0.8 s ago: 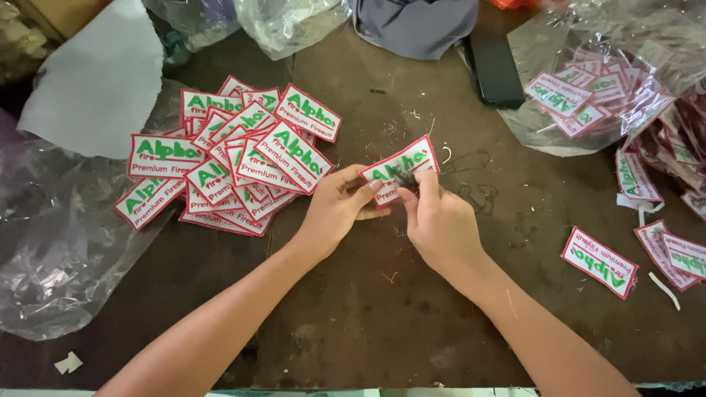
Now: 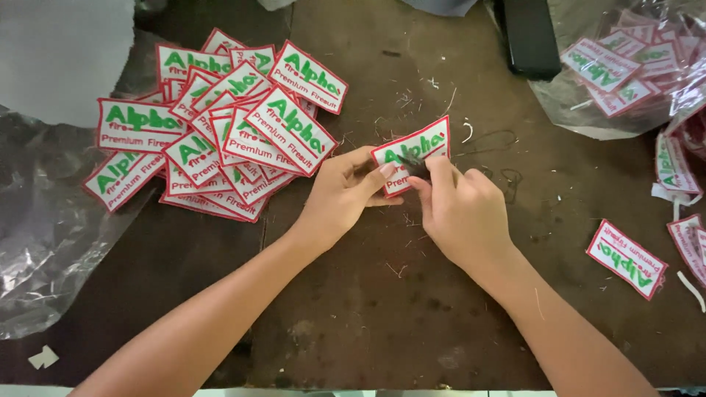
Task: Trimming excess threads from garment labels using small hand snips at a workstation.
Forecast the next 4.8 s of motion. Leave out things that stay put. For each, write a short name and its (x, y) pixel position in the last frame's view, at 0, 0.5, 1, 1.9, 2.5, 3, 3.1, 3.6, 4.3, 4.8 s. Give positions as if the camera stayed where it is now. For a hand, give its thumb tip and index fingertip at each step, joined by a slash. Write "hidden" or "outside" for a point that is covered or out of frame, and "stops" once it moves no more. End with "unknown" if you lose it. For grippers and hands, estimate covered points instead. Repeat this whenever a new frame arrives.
red-bordered white Alpha label: (411, 156) (408, 146) (407, 154) (408, 138) (409, 135) (411, 141) (413, 144) (411, 152) stops
small metal thread snips: (417, 168) (424, 166) (421, 170) (425, 173) (417, 172) (432, 167) (434, 166) (430, 169) (428, 173) (427, 177)
right hand: (414, 183)/(435, 172) (420, 180)/(440, 171) (425, 176)/(438, 184) (421, 183)/(440, 175) (417, 186)/(432, 181) (422, 176)/(445, 169) (426, 173)/(449, 166) (420, 177)/(444, 172) (420, 179)/(444, 178) (418, 182)/(442, 179)

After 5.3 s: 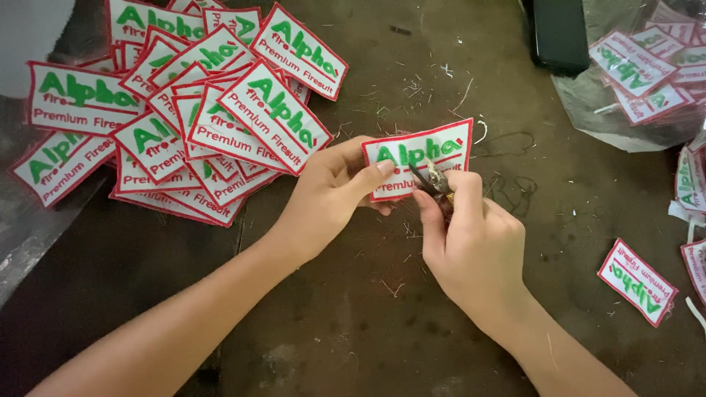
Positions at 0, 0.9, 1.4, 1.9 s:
red-bordered white Alpha label: (418, 160) (416, 180) (414, 172) (410, 152)
small metal thread snips: (435, 184) (481, 163) (509, 150) (481, 151)
left hand: (391, 165)/(404, 166) (386, 170)/(395, 167) (381, 171)/(392, 159) (377, 166)/(379, 152)
right hand: (424, 190)/(448, 185) (424, 191)/(457, 161) (489, 143)/(454, 162) (464, 143)/(456, 168)

